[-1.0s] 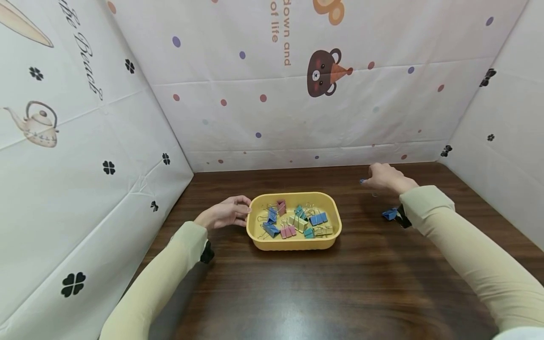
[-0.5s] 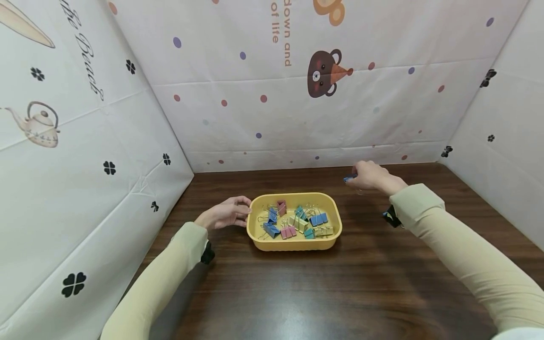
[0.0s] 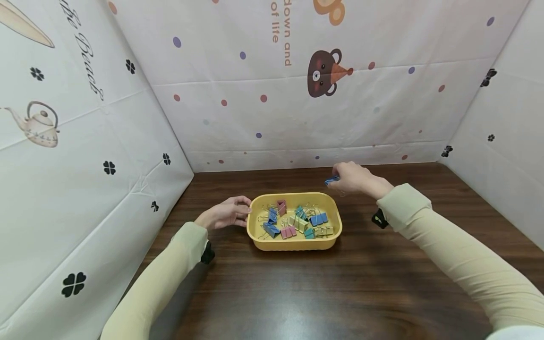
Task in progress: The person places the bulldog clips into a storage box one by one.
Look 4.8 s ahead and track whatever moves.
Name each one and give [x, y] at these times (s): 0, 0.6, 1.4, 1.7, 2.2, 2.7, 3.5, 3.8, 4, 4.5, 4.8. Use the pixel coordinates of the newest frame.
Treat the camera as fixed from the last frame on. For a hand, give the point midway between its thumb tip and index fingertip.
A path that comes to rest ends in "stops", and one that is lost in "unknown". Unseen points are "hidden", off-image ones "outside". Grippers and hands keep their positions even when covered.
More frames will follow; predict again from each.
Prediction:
blue bulldog clip: [332, 181] [320, 188] [317, 192] [316, 193] [315, 219] stops
right hand: [334, 182] [321, 190] [318, 194] [316, 195] [330, 187] [370, 194] [388, 209] [389, 210] [389, 210] [387, 208] [381, 202]

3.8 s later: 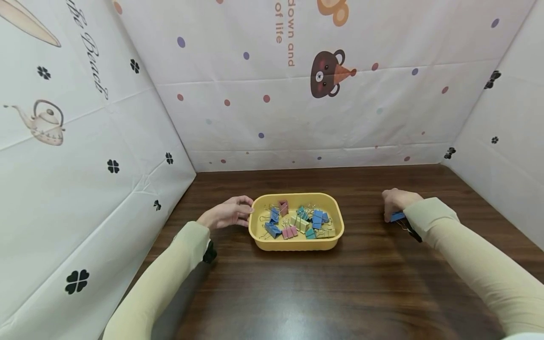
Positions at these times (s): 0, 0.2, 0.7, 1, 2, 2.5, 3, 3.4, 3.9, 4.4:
blue bulldog clip: [397, 216] [397, 216] [394, 212] [387, 207] [364, 200] [350, 194] [340, 190] [328, 189] [313, 188] [306, 191]
right hand: [391, 211] [392, 212] [389, 209] [383, 203] [362, 197] [354, 194] [344, 190] [330, 190] [315, 191] [308, 192]

